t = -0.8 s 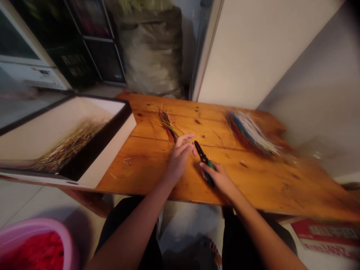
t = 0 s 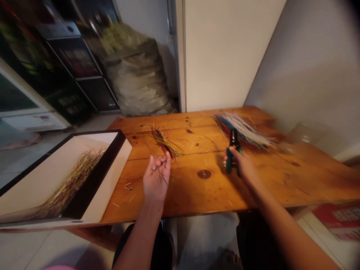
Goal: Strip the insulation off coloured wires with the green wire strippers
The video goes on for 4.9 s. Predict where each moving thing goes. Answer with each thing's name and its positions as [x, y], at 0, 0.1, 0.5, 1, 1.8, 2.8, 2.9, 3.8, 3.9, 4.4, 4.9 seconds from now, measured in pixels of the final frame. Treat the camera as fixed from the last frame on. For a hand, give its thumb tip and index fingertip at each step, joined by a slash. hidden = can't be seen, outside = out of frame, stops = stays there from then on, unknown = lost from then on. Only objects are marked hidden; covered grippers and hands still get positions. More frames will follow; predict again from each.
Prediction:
green wire strippers: [233, 149] [226, 150] [223, 153] [226, 152] [226, 152] [224, 152] [224, 152] [223, 152] [225, 152] [226, 153] [214, 162]
thin coloured wire: [161, 167] [161, 166] [166, 162] [174, 165] hidden hidden hidden hidden hidden [200, 154] [191, 150]
left hand: [150, 156]/[153, 165] [153, 156]/[155, 164] [160, 153]/[163, 164] [177, 165]/[177, 170] [204, 179]/[201, 176] [191, 182]/[191, 183] [191, 183]/[191, 183] [208, 171]/[204, 170] [210, 170]/[206, 167] [202, 158]/[202, 159] [194, 155]/[195, 155]
right hand: [229, 147]/[227, 153] [222, 150]/[220, 156] [219, 153]/[218, 159] [221, 152]/[220, 158] [221, 153]/[220, 160] [220, 155]/[219, 162] [220, 155]/[219, 162] [219, 155]/[218, 161] [220, 154]/[219, 161] [221, 155]/[220, 162] [210, 165]/[214, 173]

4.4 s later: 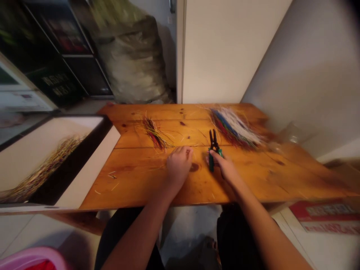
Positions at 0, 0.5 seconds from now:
green wire strippers: [214, 148] [201, 156]
thin coloured wire: [188, 148] [180, 143]
left hand: [191, 152]/[190, 153] [182, 148]/[183, 148]
right hand: [209, 150]/[208, 157] [197, 159]/[200, 167]

